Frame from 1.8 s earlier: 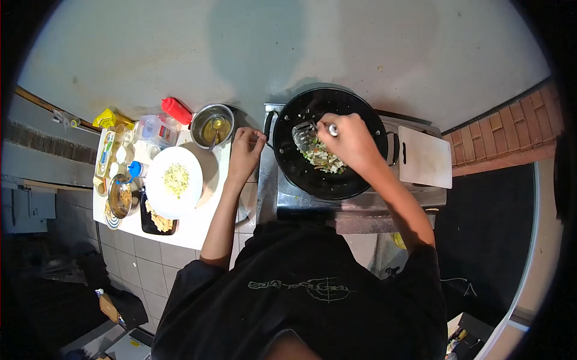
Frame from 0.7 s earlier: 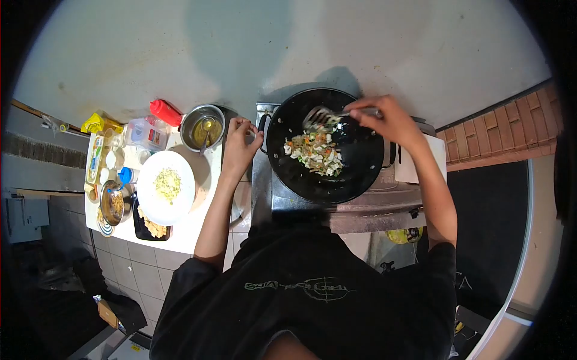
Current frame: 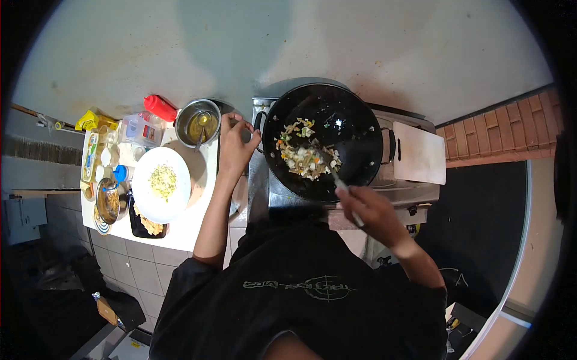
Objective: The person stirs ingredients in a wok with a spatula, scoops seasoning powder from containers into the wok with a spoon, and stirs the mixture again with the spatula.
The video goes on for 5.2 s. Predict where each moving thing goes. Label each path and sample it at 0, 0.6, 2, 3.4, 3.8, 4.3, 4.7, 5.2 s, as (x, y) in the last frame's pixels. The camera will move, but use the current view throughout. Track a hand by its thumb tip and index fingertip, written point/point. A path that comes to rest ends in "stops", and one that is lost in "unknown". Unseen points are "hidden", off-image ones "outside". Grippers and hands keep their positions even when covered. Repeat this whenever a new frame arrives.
metal slotted spatula: (334, 175) (351, 156) (355, 142) (360, 127) (319, 105) (314, 122) (306, 108) (342, 136)
right hand: (344, 203)/(339, 189) (360, 171)/(360, 164) (367, 123)/(366, 129) (391, 139)/(387, 126) (360, 117)/(347, 100) (350, 119)/(333, 110) (345, 106)/(333, 94) (375, 162)/(371, 138)

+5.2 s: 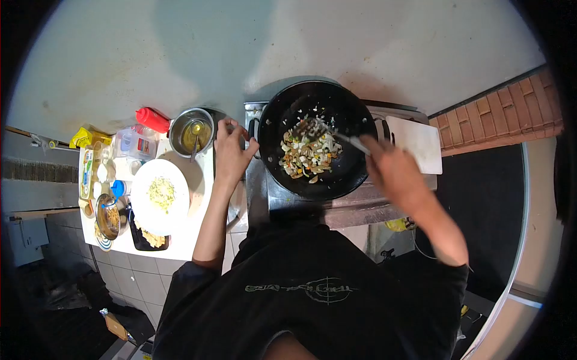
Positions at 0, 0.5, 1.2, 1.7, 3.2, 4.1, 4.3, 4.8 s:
metal slotted spatula: (337, 136) (327, 190) (350, 198) (376, 209) (379, 215) (343, 188) (348, 185) (368, 114)
left hand: (253, 138)/(245, 136) (255, 155)/(247, 154) (259, 157)/(245, 155) (251, 199)/(256, 191) outside outside outside (259, 138)/(245, 142)
right hand: (372, 159)/(366, 136) (345, 225)/(347, 201) (359, 222)/(366, 210) (384, 229)/(390, 217) (389, 231)/(391, 220) (348, 207)/(353, 192) (353, 202)/(359, 189) (382, 128)/(380, 114)

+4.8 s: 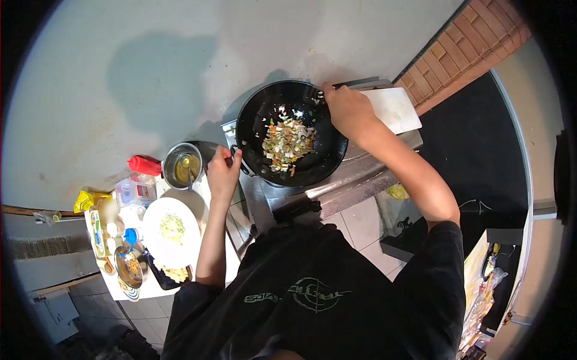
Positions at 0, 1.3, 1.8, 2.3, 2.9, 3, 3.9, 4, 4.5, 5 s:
metal slotted spatula: (321, 94) (314, 98) (312, 139) (322, 166) (309, 90) (289, 100) (314, 144) (310, 158) (305, 168) (293, 170)
left hand: (239, 148)/(228, 156) (238, 149)/(231, 159) (236, 147)/(229, 158) (237, 148)/(230, 157) (238, 145)/(229, 155) (238, 146)/(230, 156) (237, 146)/(230, 155) (237, 145)/(231, 155) (239, 146)/(230, 159) (212, 159)/(203, 155)
right hand: (337, 101)/(332, 90) (332, 93)/(332, 90) (326, 151)/(324, 149) (348, 200)/(333, 174) (329, 91)/(325, 85) (314, 98)/(310, 94) (339, 165)/(332, 145) (338, 185)/(330, 162) (326, 200)/(317, 178) (310, 200)/(304, 180)

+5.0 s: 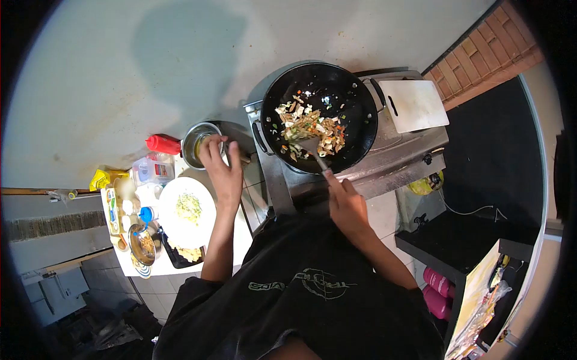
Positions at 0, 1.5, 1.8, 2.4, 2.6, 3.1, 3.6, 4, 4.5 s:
metal slotted spatula: (317, 157) (304, 104) (296, 103) (340, 112) (345, 130) (343, 167) (345, 166) (351, 165) (351, 165)
left hand: (233, 142)/(223, 137) (255, 113)/(251, 103) (253, 112)/(251, 102) (254, 112)/(251, 104) (255, 113)/(251, 105) (255, 114)/(251, 105) (256, 116)/(252, 107) (260, 129)/(249, 129) (339, 194)/(326, 199)
right hand: (332, 190)/(328, 170) (331, 92)/(320, 90) (320, 87)/(311, 85) (348, 109)/(347, 111) (366, 145)/(355, 130) (363, 203)/(354, 178) (360, 198)/(355, 176) (383, 180)/(391, 169) (439, 192)/(437, 188)

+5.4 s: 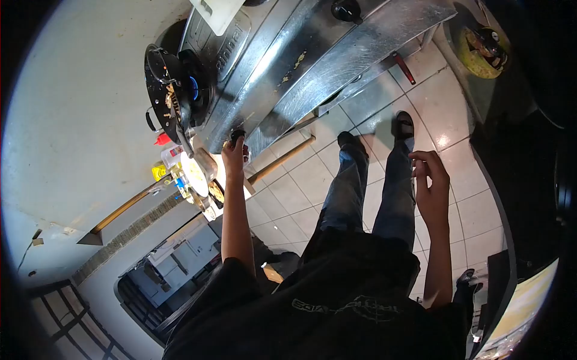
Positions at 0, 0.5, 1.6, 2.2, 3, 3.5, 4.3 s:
seasoning container with white hinged lid: (181, 177) (181, 177) (181, 177) (181, 177) (181, 177) (181, 177) (189, 168)
left hand: (241, 134)/(242, 140) (254, 163)/(264, 170) (261, 304)/(266, 305) (253, 278)/(257, 277) (188, 236)/(189, 234) (157, 266)/(156, 263) (190, 243)/(191, 241)
right hand: (418, 161)/(413, 156) (422, 165)/(416, 171) (228, 282)/(230, 279) (226, 249)/(229, 246) (181, 211)/(184, 211) (177, 203)/(178, 202) (191, 174)/(193, 171)

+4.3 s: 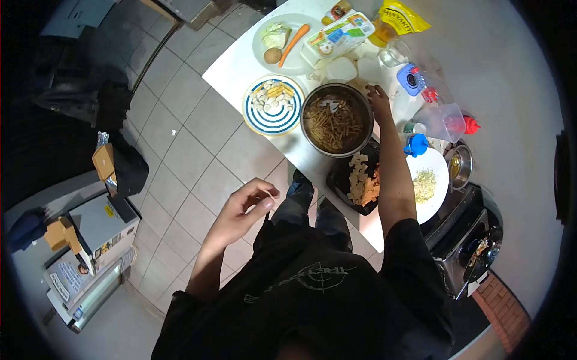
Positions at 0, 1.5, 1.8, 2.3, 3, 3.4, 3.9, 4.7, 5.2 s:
seasoning container with white hinged lid: (370, 72) (399, 317) (404, 315) (413, 320) (436, 313) (449, 294) (456, 288) (417, 239) (373, 210)
small white plastic spoon: hidden hidden hidden hidden (439, 311) (449, 287) (459, 289) (454, 175) (435, 132)
left hand: (272, 199)/(275, 193) (396, 316)/(402, 296) (388, 317)/(387, 307) (401, 322)/(398, 319) (418, 308)/(421, 306) (437, 293)/(437, 292) (437, 284)/(438, 284) (397, 249)/(398, 249) (354, 226)/(356, 227)
right hand: (368, 84)/(365, 85) (404, 318)/(411, 304) (408, 317)/(414, 302) (422, 320)/(425, 306) (440, 315)/(444, 309) (453, 290)/(457, 283) (462, 291)/(466, 286) (459, 177)/(461, 176) (443, 135)/(444, 133)

